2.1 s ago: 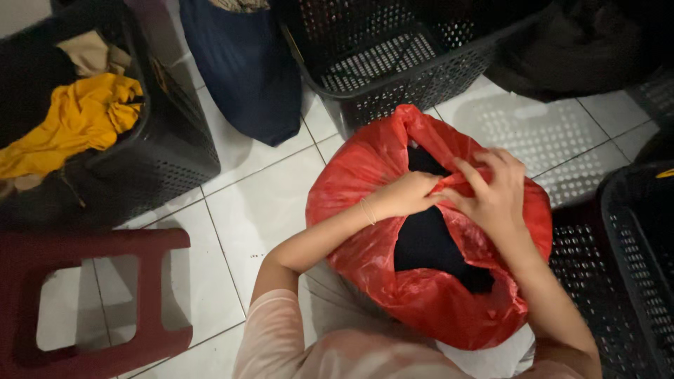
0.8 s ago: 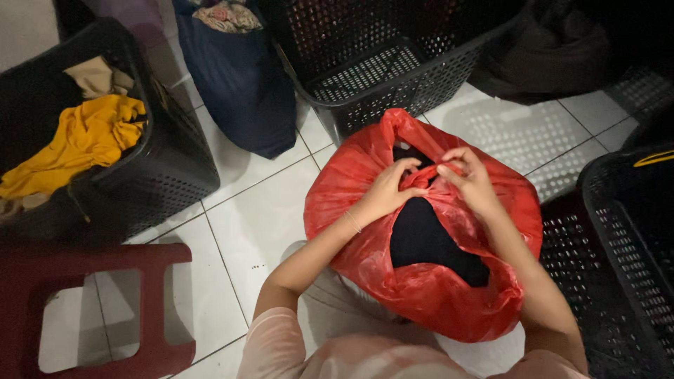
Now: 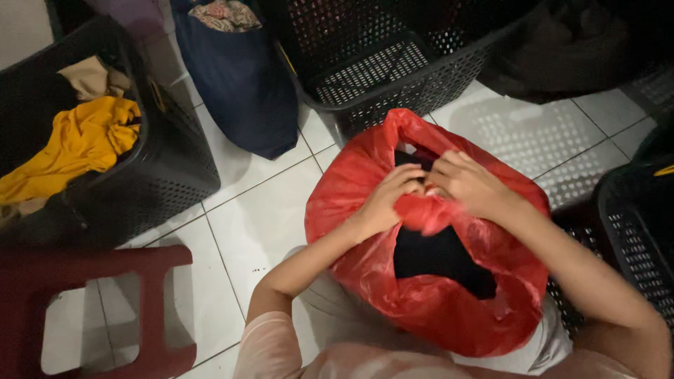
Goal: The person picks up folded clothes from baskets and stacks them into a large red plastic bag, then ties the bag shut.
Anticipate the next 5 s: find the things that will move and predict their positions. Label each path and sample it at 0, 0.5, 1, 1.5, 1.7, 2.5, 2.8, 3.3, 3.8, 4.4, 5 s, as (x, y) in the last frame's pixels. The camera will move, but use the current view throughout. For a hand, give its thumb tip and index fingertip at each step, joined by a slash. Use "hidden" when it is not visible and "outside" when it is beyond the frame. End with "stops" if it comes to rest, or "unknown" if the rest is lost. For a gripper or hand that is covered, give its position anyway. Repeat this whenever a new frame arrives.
left hand: (419, 212)/(423, 198) (380, 239)/(386, 234) (428, 212)/(418, 161) (435, 201)/(430, 191) (435, 195)/(428, 189) (422, 198)/(415, 191) (412, 202)/(413, 195) (411, 201)/(419, 194) (407, 201)/(414, 196) (404, 201)/(409, 197) (405, 208)/(411, 202)
right hand: (437, 204)/(432, 186) (454, 203)/(446, 196) (450, 207)/(444, 194) (441, 177)/(453, 166) (440, 191)/(435, 171) (420, 203)/(427, 188) (412, 196)/(416, 180) (411, 192)/(411, 187) (411, 197)/(412, 188) (413, 203)/(413, 194) (425, 197)/(414, 196)

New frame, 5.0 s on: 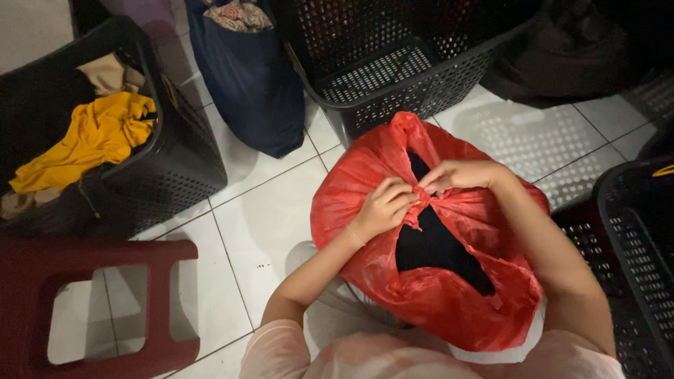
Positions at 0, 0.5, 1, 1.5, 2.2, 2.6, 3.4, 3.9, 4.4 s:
left hand: (409, 203)/(415, 197) (405, 207)/(407, 203) (408, 199)/(410, 193) (410, 205)/(402, 202) (413, 205)/(402, 203) (413, 206)/(401, 206) (413, 213)/(404, 214) (415, 210)/(405, 211) (411, 210)/(397, 213)
right hand: (429, 193)/(417, 193) (427, 189)/(421, 188) (430, 184)/(424, 180) (432, 183)/(428, 180) (434, 187)/(429, 183) (430, 190)/(428, 186) (454, 187)/(439, 179) (439, 195)/(419, 187) (452, 194)/(440, 184)

